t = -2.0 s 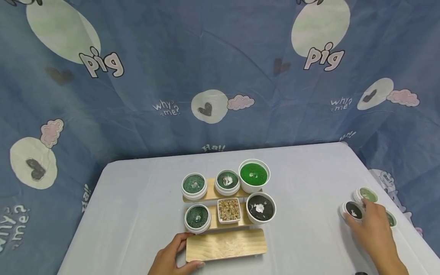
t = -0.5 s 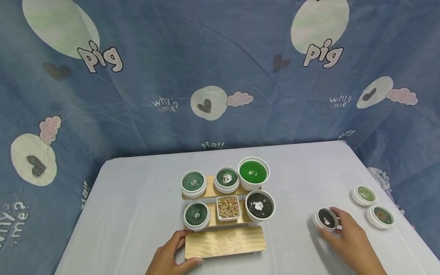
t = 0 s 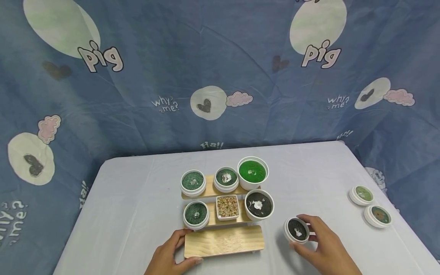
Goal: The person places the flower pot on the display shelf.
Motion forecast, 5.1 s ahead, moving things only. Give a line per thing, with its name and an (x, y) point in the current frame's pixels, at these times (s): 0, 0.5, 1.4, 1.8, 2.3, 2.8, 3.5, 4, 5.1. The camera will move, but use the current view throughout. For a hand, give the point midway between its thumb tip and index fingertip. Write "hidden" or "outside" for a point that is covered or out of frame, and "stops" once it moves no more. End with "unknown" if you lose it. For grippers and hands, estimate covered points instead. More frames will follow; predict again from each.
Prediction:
small white pot with black filling: (297, 231) (263, 249) (223, 251) (208, 249) (199, 248) stops
right hand: (284, 230) (252, 246) (213, 249) (200, 246) (191, 245) (192, 244) (198, 245) (217, 245) (328, 212)

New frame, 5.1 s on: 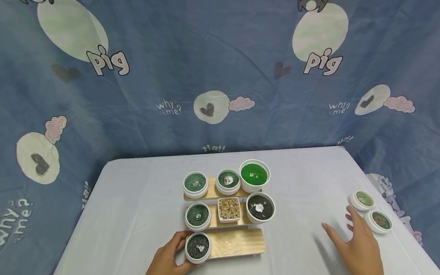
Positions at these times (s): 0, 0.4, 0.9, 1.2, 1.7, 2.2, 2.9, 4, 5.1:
small white pot with green and brown filling: (379, 222) (379, 222) (379, 222) (380, 219) (379, 219) (379, 219) (378, 222) (350, 221) (279, 244)
right hand: (329, 217) (346, 213) (362, 220) (370, 221) (373, 220) (374, 220) (373, 225) (339, 216) (267, 244)

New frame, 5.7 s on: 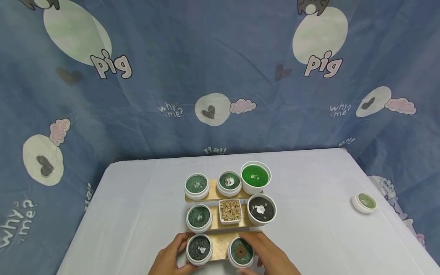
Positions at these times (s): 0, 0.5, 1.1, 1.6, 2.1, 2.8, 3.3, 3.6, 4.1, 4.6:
small white pot with green and brown filling: (241, 253) (229, 248) stops
right hand: (231, 249) (221, 247) (223, 246) (232, 249) (260, 245) (329, 196) (356, 193) (359, 196) (358, 199) (353, 200)

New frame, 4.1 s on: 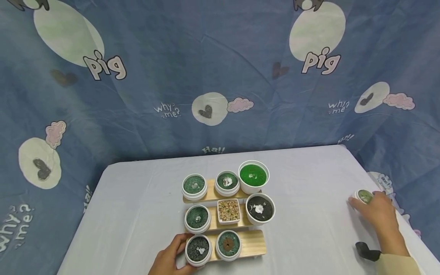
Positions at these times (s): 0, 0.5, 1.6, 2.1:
small white pot with light green filling: (364, 198) (359, 200) (302, 227) (278, 237)
right hand: (357, 196) (352, 197) (289, 226) (264, 236)

